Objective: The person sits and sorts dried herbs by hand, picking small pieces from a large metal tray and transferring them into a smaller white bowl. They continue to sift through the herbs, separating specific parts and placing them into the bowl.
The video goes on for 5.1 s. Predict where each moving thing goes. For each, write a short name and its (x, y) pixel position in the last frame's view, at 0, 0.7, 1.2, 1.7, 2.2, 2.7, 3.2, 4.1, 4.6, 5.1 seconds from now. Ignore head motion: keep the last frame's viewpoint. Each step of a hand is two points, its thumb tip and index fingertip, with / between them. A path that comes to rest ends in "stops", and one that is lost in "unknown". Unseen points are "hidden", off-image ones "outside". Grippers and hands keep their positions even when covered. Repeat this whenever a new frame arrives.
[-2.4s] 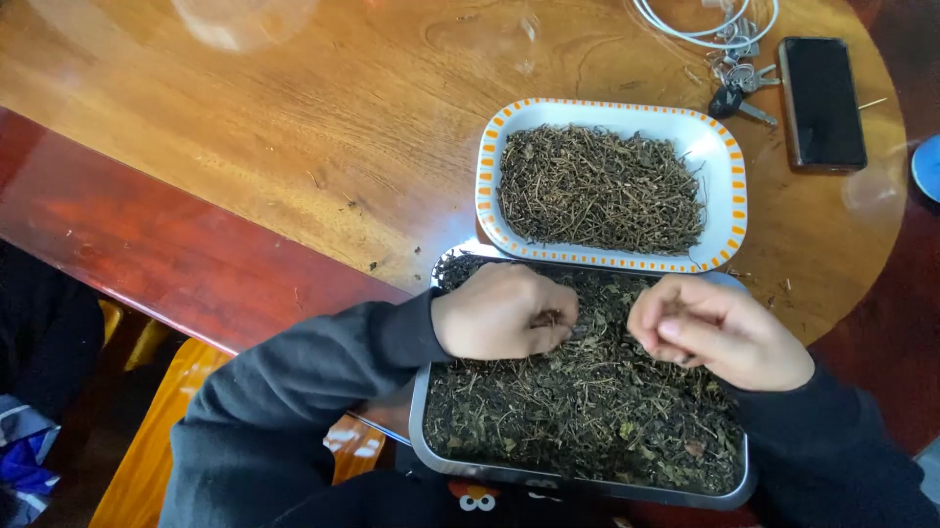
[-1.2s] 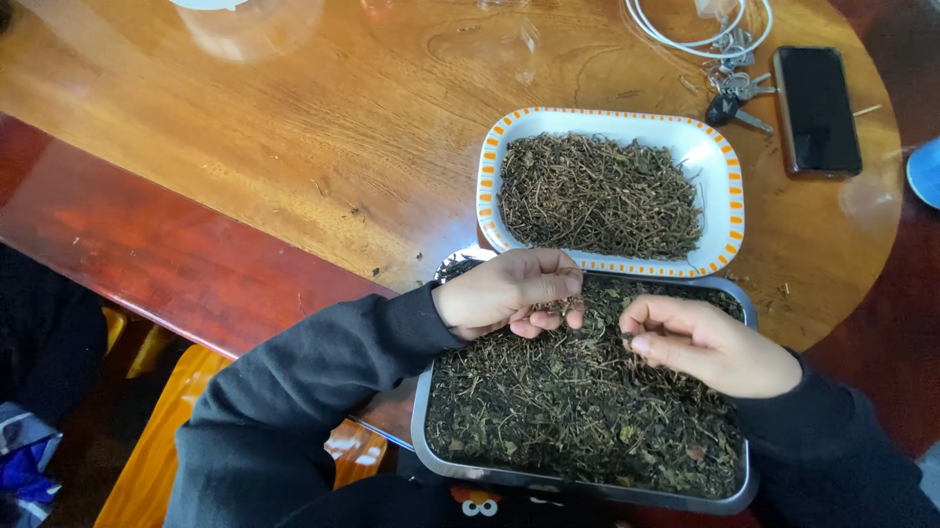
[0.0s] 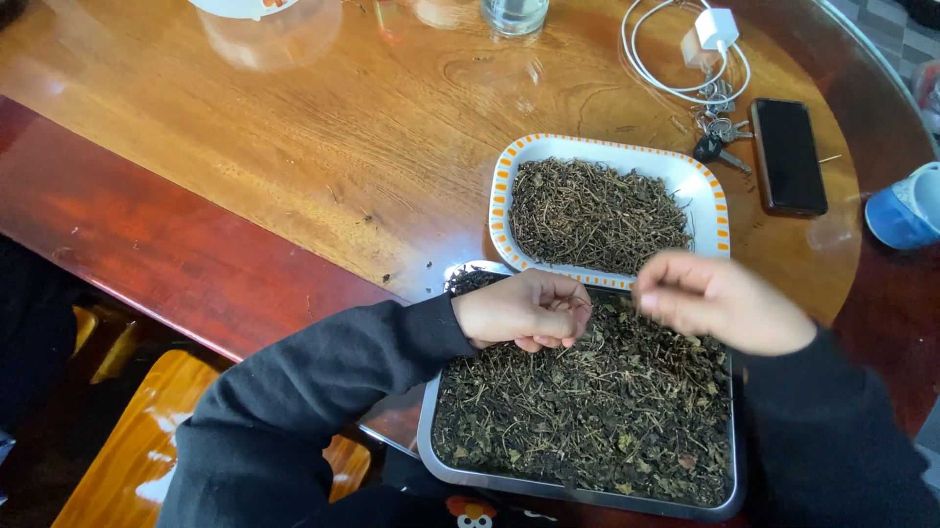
bunch of dried herb stems: (561, 305) (581, 242) hidden hidden hidden hidden hidden hidden hidden hidden
bunch of dried herb stems: hidden hidden hidden hidden hidden hidden (503, 327) (495, 365) (503, 400) (481, 395)
left hand: (575, 332)/(579, 329) (597, 253)/(613, 249) (492, 342)/(524, 287) (528, 368)/(561, 348) (528, 393)/(513, 296) (551, 322)/(561, 317) (529, 341)/(542, 327) (528, 368)/(530, 367) (508, 378)/(515, 374) (490, 363)/(512, 370)
right hand: (645, 307)/(641, 306) (700, 324)/(676, 290) (657, 379)/(647, 353) (662, 382)/(642, 369) (653, 360)/(636, 346) (668, 348)/(652, 339) (646, 368)/(644, 367) (674, 351)/(658, 358) (641, 381)/(632, 363) (665, 361)/(667, 364)

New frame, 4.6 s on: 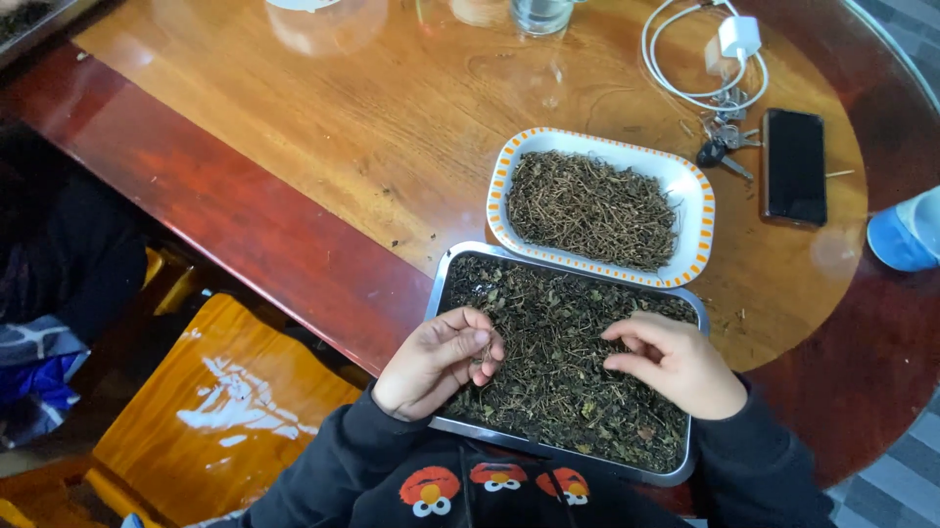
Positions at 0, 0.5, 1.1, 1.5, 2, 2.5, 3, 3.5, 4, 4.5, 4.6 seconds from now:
bunch of dried herb stems: (479, 353) (457, 343) (479, 360) (499, 341) (471, 337) (477, 343) (483, 348) (494, 375) hidden hidden hidden
bunch of dried herb stems: hidden hidden (647, 355) (644, 352) (627, 351) (610, 355) (592, 358) (605, 343) hidden hidden hidden
left hand: (486, 335)/(493, 334) (467, 317)/(487, 326) (519, 366)/(516, 359) (484, 315)/(497, 318) (498, 343)/(508, 346) (509, 393)/(499, 372) (517, 358)/(520, 353) (533, 406)/(531, 371) (518, 389)/(511, 383) (519, 382)/(518, 383) (521, 382)/(522, 383)
right hand: (610, 357)/(604, 340) (636, 341)/(637, 345) (626, 368)/(620, 368) (637, 359)/(619, 360) (603, 362)/(591, 361) (557, 395)/(566, 396) (581, 363)/(580, 367) (597, 335)/(578, 340) (544, 411)/(525, 390) (552, 392)/(547, 391) (553, 389)/(545, 387)

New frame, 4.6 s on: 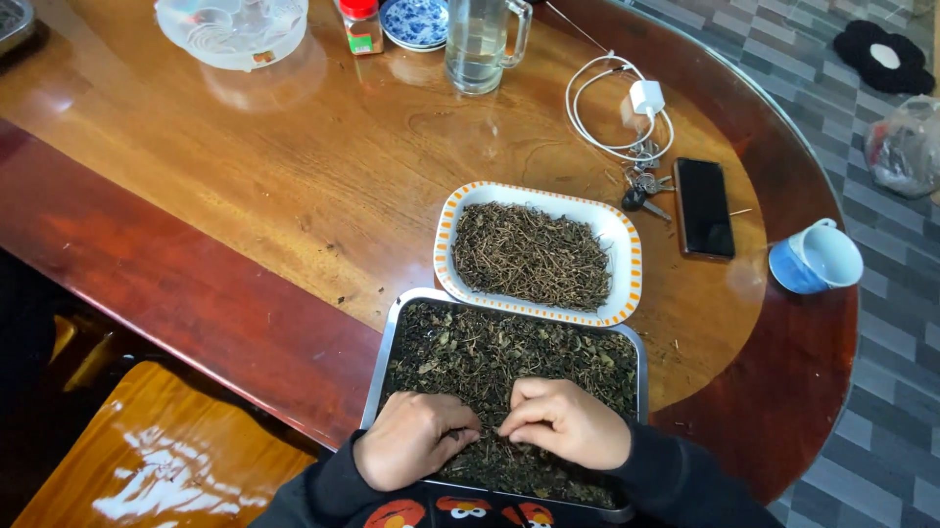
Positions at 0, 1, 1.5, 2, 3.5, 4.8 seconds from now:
bunch of dried herb stems: hidden (454, 401) (452, 404) (534, 229) hidden hidden
bunch of dried herb stems: hidden (572, 385) (590, 353) hidden hidden hidden
left hand: (476, 433)/(477, 433) (486, 412)/(489, 407) (479, 396)/(481, 392) (550, 248)/(563, 236) (507, 370)/(502, 354) (517, 380)/(502, 362)
right hand: (508, 437)/(500, 435) (580, 339)/(550, 389) (598, 307)/(569, 347) (644, 199)/(571, 212) (574, 377)/(581, 375) (574, 379)/(566, 375)

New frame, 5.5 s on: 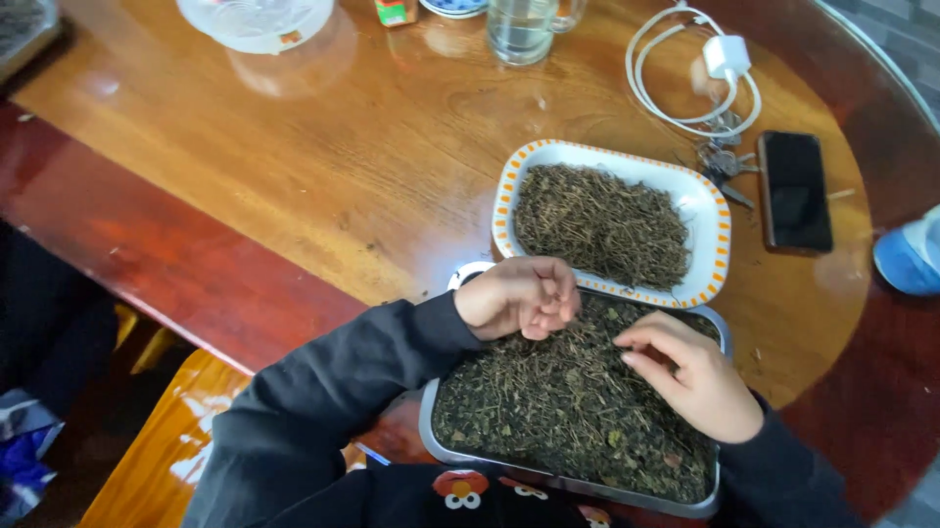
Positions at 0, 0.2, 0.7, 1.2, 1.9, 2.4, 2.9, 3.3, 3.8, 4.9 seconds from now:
left hand: (548, 311)/(555, 301) (480, 266)/(495, 275) (341, 224)/(335, 228) (346, 235)/(346, 231) (501, 205)/(503, 208) (529, 384)/(516, 386) (552, 378)/(547, 350) (563, 349)/(568, 345) (558, 323)/(554, 315) (575, 350)/(585, 349)
right hand: (626, 357)/(617, 348) (635, 357)/(625, 349) (629, 361)/(618, 353) (628, 364)/(617, 355) (623, 368)/(612, 360) (631, 368)/(623, 354) (611, 399)/(604, 385) (570, 419)/(567, 407) (623, 378)/(622, 381) (601, 419)/(584, 406)

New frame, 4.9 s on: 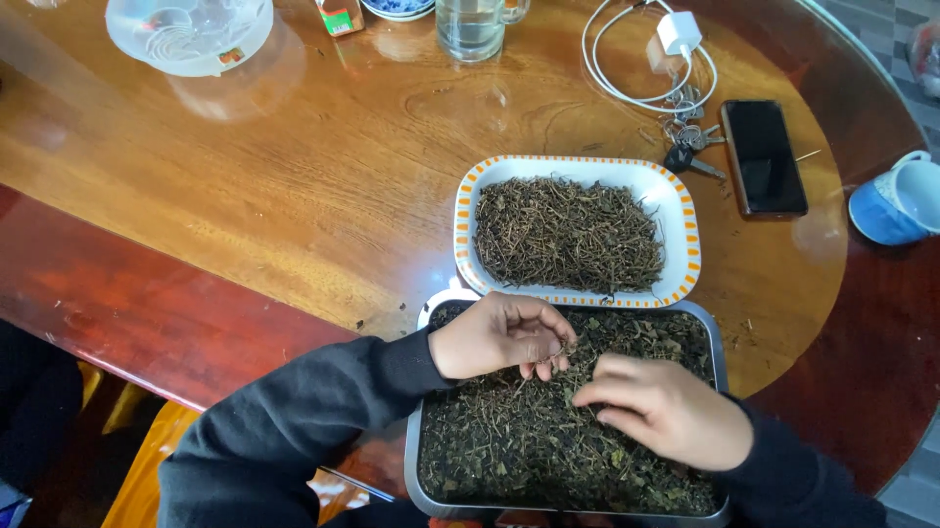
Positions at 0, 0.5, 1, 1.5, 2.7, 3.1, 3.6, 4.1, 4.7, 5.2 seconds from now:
bunch of dried herb stems: (538, 337) (529, 330) (531, 330) (533, 330) (539, 324) (536, 325) (534, 327) (535, 356) (528, 340) (522, 326)
bunch of dried herb stems: hidden (651, 364) (645, 334) hidden (653, 344) (685, 350) (640, 372) (629, 367) (647, 337) hidden
left hand: (561, 347)/(572, 344) (565, 360)/(578, 339) (560, 382)/(551, 377) (565, 357)/(569, 350) (555, 339)/(565, 352) (513, 362)/(520, 368) (555, 354)/(561, 355) (565, 364)/(571, 369) (573, 374)/(569, 376) (518, 328)/(548, 338)
right hand: (597, 415)/(577, 404) (615, 376)/(614, 379) (637, 341)/(616, 338) (592, 336)/(578, 335) (638, 354)/(635, 368) (696, 346)/(693, 347) (597, 389)/(589, 373) (597, 360)/(584, 364) (638, 301)/(646, 329) (576, 398)/(569, 371)

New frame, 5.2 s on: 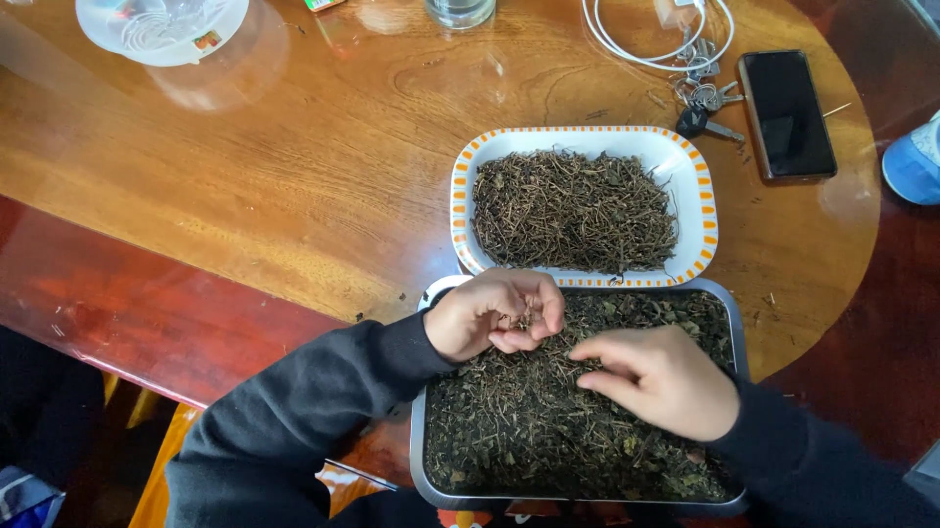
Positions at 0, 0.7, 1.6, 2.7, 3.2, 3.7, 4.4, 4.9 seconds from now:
bunch of dried herb stems: hidden hidden hidden (646, 351) (680, 345) (676, 349) (659, 345) (657, 346)
left hand: (513, 319)/(546, 328) (534, 313)/(560, 335) (523, 326)/(513, 346) (531, 323)/(544, 348) (551, 362)/(561, 360) (491, 417)/(524, 372) (549, 370)/(559, 361) (540, 330)/(533, 325)
right hand: (580, 388)/(572, 359) (626, 334)/(610, 345) (633, 333)/(621, 344) (608, 357)/(607, 361) (681, 331)/(669, 346) (677, 329)/(662, 354) (644, 353)/(637, 366) (624, 357)/(609, 365)

